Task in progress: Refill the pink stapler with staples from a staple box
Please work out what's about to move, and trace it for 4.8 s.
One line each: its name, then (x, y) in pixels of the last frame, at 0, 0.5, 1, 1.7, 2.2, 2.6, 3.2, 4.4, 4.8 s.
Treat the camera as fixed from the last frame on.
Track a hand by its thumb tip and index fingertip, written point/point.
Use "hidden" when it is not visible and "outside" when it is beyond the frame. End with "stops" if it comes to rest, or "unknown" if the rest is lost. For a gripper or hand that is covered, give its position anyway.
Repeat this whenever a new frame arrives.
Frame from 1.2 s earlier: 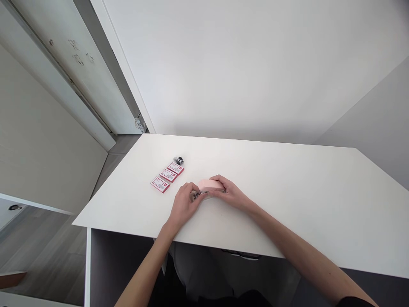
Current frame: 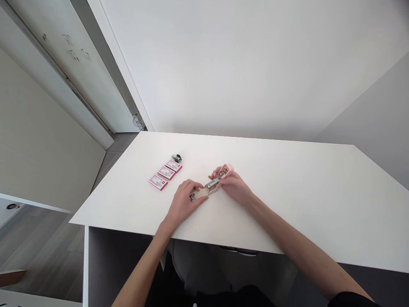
pink stapler: (211, 184) (213, 182) (214, 183) (218, 182) (225, 183) stops
red and white staple box: (158, 181) (158, 181) (158, 181) (158, 181) (158, 181) (157, 180) (187, 193) stops
left hand: (207, 196)/(203, 190) (201, 190)/(199, 185) (201, 189)/(199, 182) (211, 188)/(209, 177) (166, 189)/(150, 175) (164, 187)/(146, 174) (190, 203)/(175, 183) (187, 195)/(184, 192) (184, 194)/(182, 190)
right hand: (220, 181)/(223, 179) (232, 169)/(232, 163) (234, 168)/(232, 167) (234, 173)/(227, 177) (214, 201)/(211, 208) (214, 202)/(210, 208) (200, 204)/(196, 200) (203, 196)/(200, 192) (206, 197)/(203, 193)

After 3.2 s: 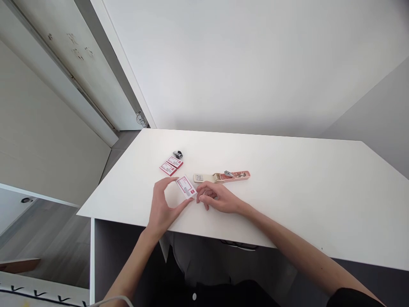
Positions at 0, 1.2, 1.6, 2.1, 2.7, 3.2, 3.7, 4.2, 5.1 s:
red and white staple box: (186, 188) (190, 188) (188, 187) (190, 193) (190, 191) (182, 184) (184, 185) (190, 188) (158, 180)
left hand: (190, 197)/(174, 179) (186, 190)/(183, 187) (184, 189)/(182, 185) (187, 189)/(186, 189) (183, 187)/(185, 186) (176, 184)/(173, 177) (179, 186)/(177, 178) (186, 189)/(183, 180) (153, 178)/(150, 172)
right hand: (199, 199)/(196, 195) (202, 191)/(200, 188) (205, 192)/(202, 188) (203, 207)/(200, 203) (206, 200)/(205, 195) (208, 194)/(202, 188) (206, 196)/(199, 189) (206, 196)/(200, 192) (207, 196)/(203, 192)

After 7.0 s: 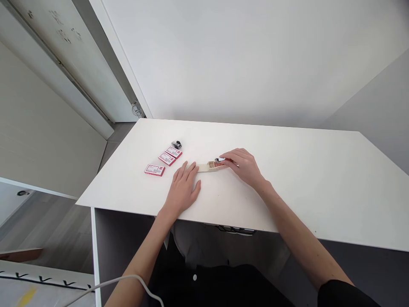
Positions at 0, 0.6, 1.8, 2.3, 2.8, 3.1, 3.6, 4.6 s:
pink stapler: (215, 165) (213, 166) (215, 167) (207, 168) (205, 169) (208, 167) (218, 158) (221, 161)
red and white staple box: (167, 158) (167, 158) (167, 158) (167, 158) (167, 158) (167, 158) (167, 158) (191, 172)
red and white staple box: (174, 152) (174, 152) (174, 152) (174, 152) (174, 152) (174, 152) (174, 152) (200, 168)
left hand: (199, 181)/(200, 167) (199, 182)/(200, 167) (204, 188)/(210, 170) (204, 188)/(208, 171) (204, 188)/(205, 170) (193, 180)/(194, 165) (172, 166)/(154, 154) (201, 176)/(198, 161)
right hand: (223, 160)/(220, 160) (221, 162)/(216, 161) (217, 163)/(216, 155) (209, 169)/(205, 159) (207, 172)/(203, 161) (209, 170)/(207, 157) (216, 166)/(222, 144) (227, 151)/(225, 145)

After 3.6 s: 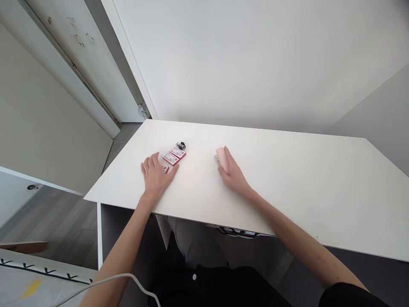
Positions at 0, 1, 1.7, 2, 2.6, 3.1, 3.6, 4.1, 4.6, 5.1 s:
red and white staple box: (165, 169) hidden (192, 175) (191, 174) (201, 171) (205, 169) (213, 171) stops
red and white staple box: (171, 158) (194, 172) (202, 172) (202, 172) (211, 171) (213, 171) hidden hidden hidden hidden
red and white staple box: (178, 153) (204, 169) (213, 171) (213, 171) hidden hidden hidden hidden hidden hidden
left hand: (177, 165)/(160, 153) (204, 177)/(202, 161) (206, 184)/(202, 161) (204, 182)/(201, 161) (215, 184)/(211, 152) (217, 184)/(216, 149) (226, 189)/(222, 149) (211, 169)/(207, 158) (212, 169)/(209, 159) (213, 181)/(208, 155)
right hand: (219, 167)/(225, 146) (230, 153)/(229, 147) (225, 158)/(226, 156) (225, 158)/(224, 159) stops

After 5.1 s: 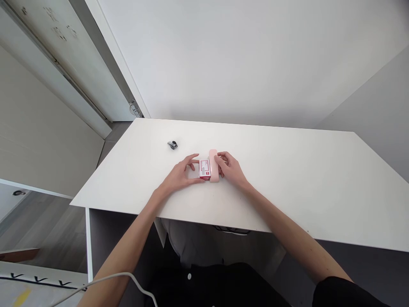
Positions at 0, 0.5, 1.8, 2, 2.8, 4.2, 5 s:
pink stapler: (213, 165) (214, 166) (214, 166) (214, 166) (214, 166) (218, 160) (324, 155)
small black metal staple remover: (173, 144) (173, 144) (173, 144) (173, 144) (202, 156) hidden hidden
left hand: (205, 181)/(200, 155) (205, 179)/(200, 154) (184, 158)/(182, 150) (178, 157)/(172, 143) (188, 166)/(202, 153) (158, 163)/(160, 155) (159, 161)/(160, 153)
right hand: (215, 156)/(215, 159) (215, 156)/(215, 159) (220, 153)/(218, 158) (221, 152)/(220, 158) (221, 151)/(219, 157) (190, 179)/(190, 172) (288, 166)/(285, 164)

